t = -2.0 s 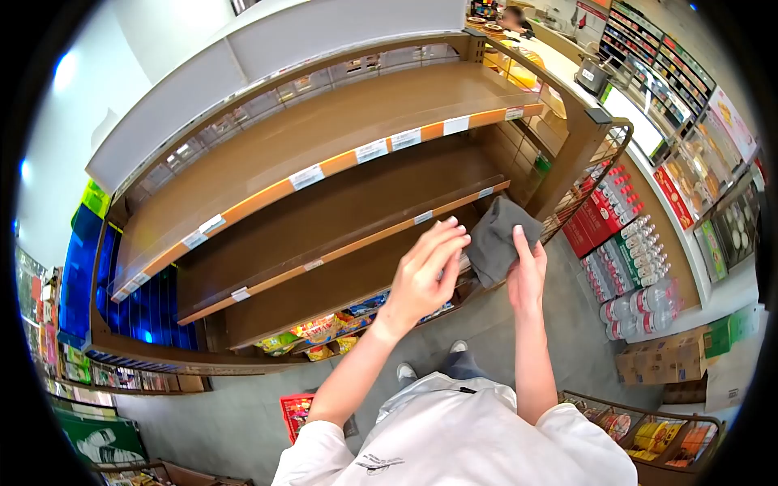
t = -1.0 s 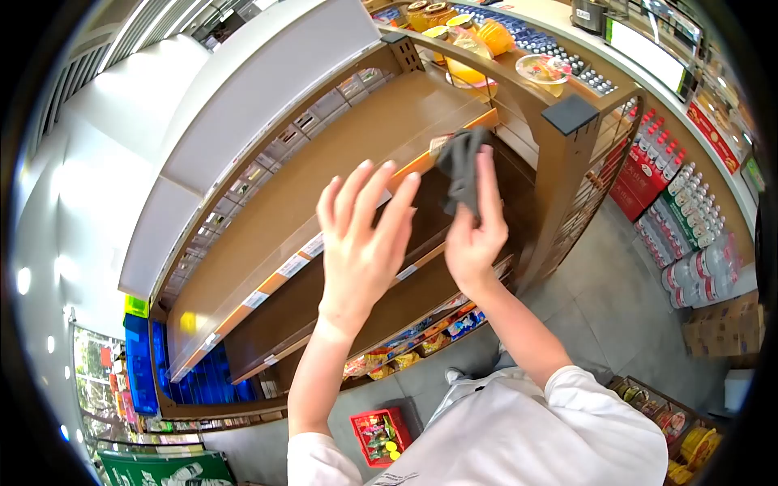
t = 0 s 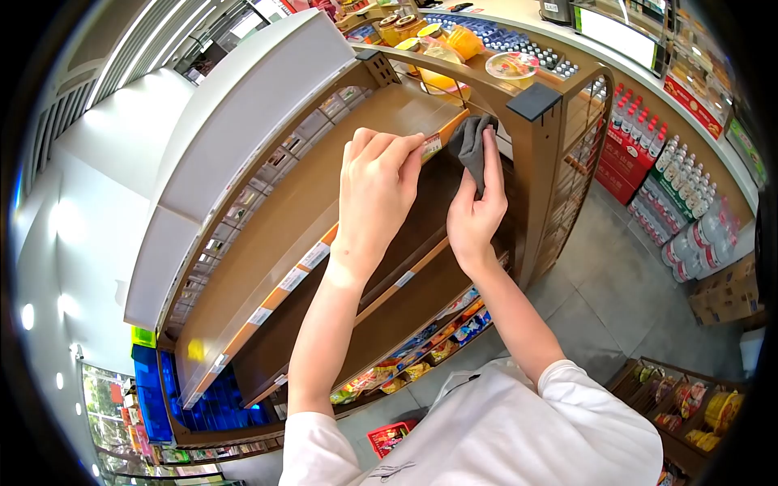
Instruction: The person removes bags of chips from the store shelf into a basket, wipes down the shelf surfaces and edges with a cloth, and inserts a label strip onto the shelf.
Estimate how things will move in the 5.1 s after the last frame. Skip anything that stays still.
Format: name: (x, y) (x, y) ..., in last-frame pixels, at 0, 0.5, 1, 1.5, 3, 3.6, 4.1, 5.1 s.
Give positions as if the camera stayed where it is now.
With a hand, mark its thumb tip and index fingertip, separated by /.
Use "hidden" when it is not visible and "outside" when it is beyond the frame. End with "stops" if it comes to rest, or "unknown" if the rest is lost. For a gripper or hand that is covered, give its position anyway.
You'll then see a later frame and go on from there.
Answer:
dark gray cloth: (470, 146) (450, 153) (443, 163) (435, 174) (384, 210) (383, 209) (370, 234) (332, 267)
left hand: (420, 152)/(420, 143) (413, 164)/(419, 148) (402, 166)/(421, 144) (366, 194)/(382, 153) (330, 237)/(342, 214) (289, 284)/(283, 271) (290, 281)/(293, 265) (289, 281)/(291, 263)
right hand: (472, 164)/(488, 131) (452, 175)/(458, 133) (438, 183)/(445, 139) (429, 191)/(436, 147) (388, 230)/(363, 192) (389, 224)/(368, 186) (375, 250)/(358, 212) (342, 291)/(304, 267)

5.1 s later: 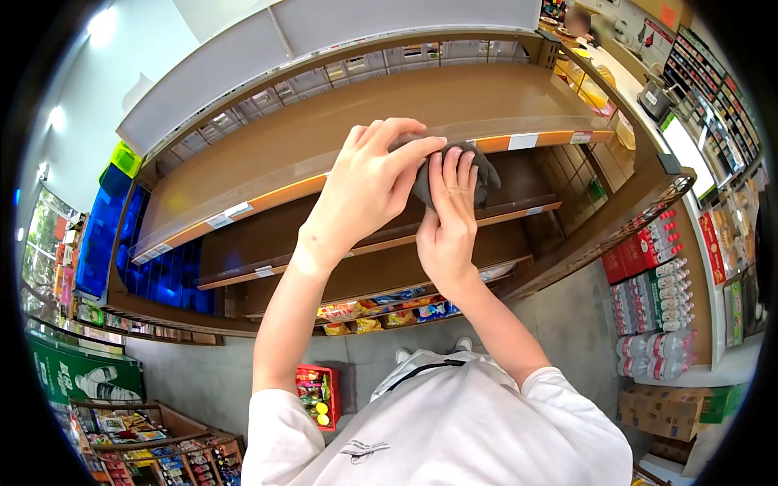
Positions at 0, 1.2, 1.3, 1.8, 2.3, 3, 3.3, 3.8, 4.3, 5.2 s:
dark gray cloth: (456, 173) (445, 185) (415, 181) (415, 184) (408, 189) (366, 199) (384, 190) (355, 197) (329, 206) (287, 220)
left hand: (413, 159)/(437, 142) (369, 169)/(392, 153) (370, 167)/(392, 152) (336, 190)/(349, 165) (317, 193)/(330, 173) (311, 191)/(330, 174) (313, 192)/(327, 172) (284, 212)/(294, 181) (223, 208)/(222, 205) (231, 203)/(229, 201)
right hand: (439, 202)/(434, 155) (420, 203)/(423, 150) (395, 210)/(387, 164) (400, 211)/(393, 164) (396, 212)/(392, 169) (345, 220)/(339, 177) (376, 210)/(379, 164) (340, 217)/(338, 180) unknown

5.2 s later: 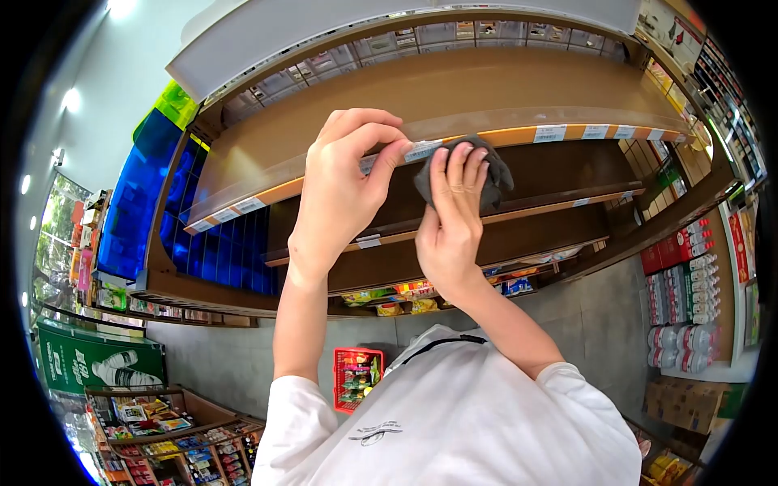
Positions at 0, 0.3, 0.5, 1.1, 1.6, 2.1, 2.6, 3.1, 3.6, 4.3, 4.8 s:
dark gray cloth: (467, 174) (460, 171) (460, 172) (480, 165) (473, 168) (438, 174) (432, 182) (436, 182) (387, 189) (356, 199) (309, 210)
left hand: (400, 142)/(397, 139) (392, 149)/(404, 139) (389, 155)/(411, 143) (387, 161)/(416, 144) (379, 165)/(412, 145) (335, 179)/(346, 163) (336, 180)/(350, 163) (330, 183)/(350, 161) (328, 188)/(346, 164) (229, 212)/(228, 205) (227, 214)/(230, 207)
right hand: (440, 198)/(440, 149) (435, 201)/(434, 152) (437, 201)/(435, 152) (459, 190)/(458, 141) (451, 186)/(451, 138) (421, 192)/(424, 144) (415, 209)/(416, 158) (419, 214)/(414, 162) (374, 217)/(367, 167) (353, 207)/(347, 166) (319, 241)/(279, 200)

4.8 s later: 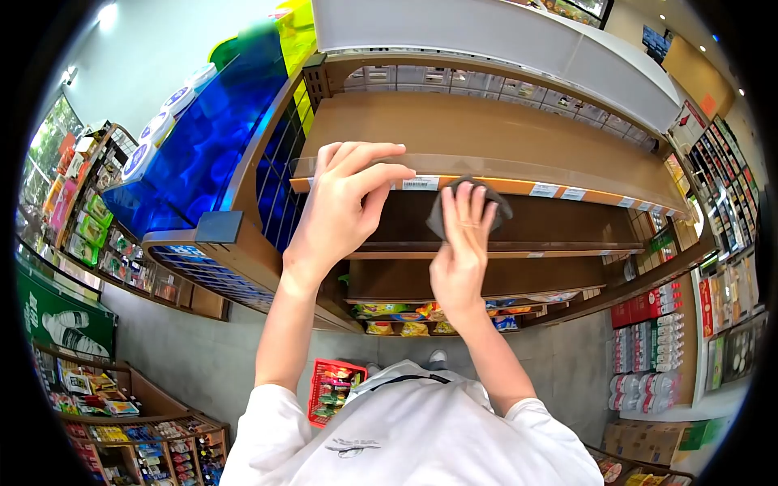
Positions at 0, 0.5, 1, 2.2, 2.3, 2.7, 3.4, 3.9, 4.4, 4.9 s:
dark gray cloth: (469, 209) (467, 204) (462, 197) (416, 209) (401, 210) (425, 211) (377, 206) (387, 203) (365, 101) (442, 117)
left hand: (387, 182)/(405, 176) (388, 178)/(406, 173) (388, 180)/(407, 173) (337, 190)/(357, 172) (335, 191)/(358, 173) (318, 193)/(317, 162) (302, 206)/(312, 172) (307, 210)/(314, 175) (316, 211)/(318, 176) (352, 272)/(356, 250)
right hand: (456, 240)/(448, 190) (455, 234)/(449, 182) (454, 225)/(447, 171) (393, 229)/(412, 187) (379, 234)/(384, 187) (402, 231)/(412, 185) (349, 229)/(346, 184) (402, 200)/(415, 152) (390, 119)/(365, 75) (480, 86)/(484, 53)

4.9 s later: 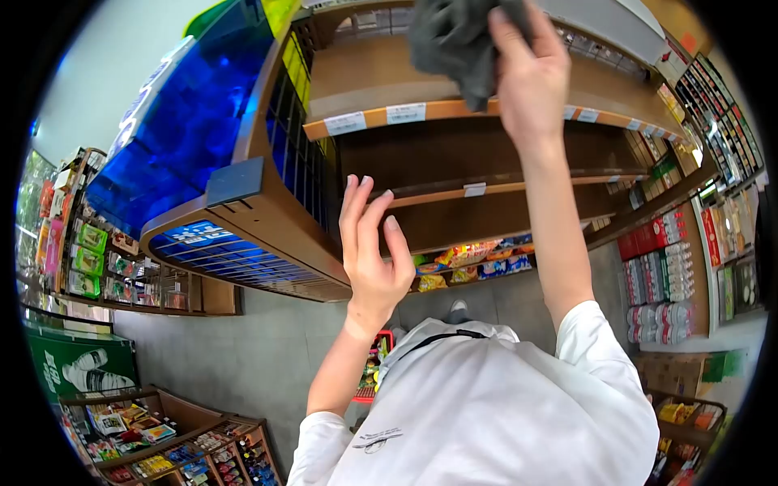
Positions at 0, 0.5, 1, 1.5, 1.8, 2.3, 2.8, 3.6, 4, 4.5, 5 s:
dark gray cloth: (462, 43) (654, 181) (618, 219) (598, 232) (598, 237) (593, 245) (588, 255) (532, 240) (506, 239) (486, 241) (503, 240)
small white price label: (447, 109) (447, 109) (447, 109) (447, 109) (576, 198) hidden hidden (512, 199) (469, 206) (398, 88) (407, 90)
left hand: (385, 217)/(387, 191) (530, 249)/(533, 240) (545, 216)/(541, 203) (537, 211)/(535, 192) (537, 209)/(532, 201) (529, 212)/(530, 207) (525, 217)/(527, 214) (512, 208)/(508, 202) (478, 213)/(473, 205) (437, 95)/(440, 83) (450, 88)/(456, 80)
right hand: (499, 11)/outside (688, 192)/(689, 170) (631, 217)/(629, 202) (605, 227)/(600, 217) (605, 232)/(601, 222) unknown

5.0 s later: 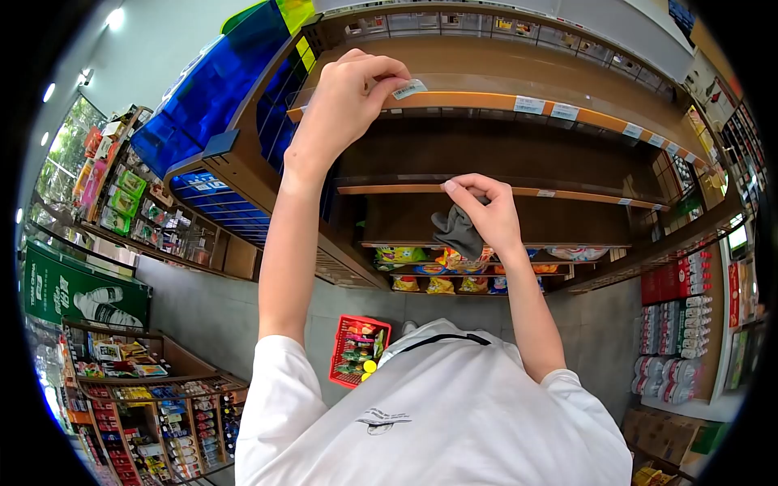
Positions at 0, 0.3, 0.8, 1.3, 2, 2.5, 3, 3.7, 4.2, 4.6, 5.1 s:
dark gray cloth: (458, 231) (456, 230) (456, 231) (456, 230) (522, 152) (521, 143) (522, 134) (521, 138) (521, 139) (520, 140) (437, 145)
small white price label: (410, 89) (406, 95) (402, 85) (402, 85) (403, 87) (400, 87) (396, 88) (401, 87) (405, 99) (400, 102) (391, 101)
right hand: (450, 186)/(445, 186) (447, 186)/(443, 186) (446, 185)/(443, 185) (445, 184)/(442, 184) (429, 117)/(437, 94) (423, 112)/(436, 99) (420, 109)/(432, 100) (418, 117)/(433, 100) (419, 118)/(434, 101) (418, 117)/(435, 102) (391, 101)/(424, 90)

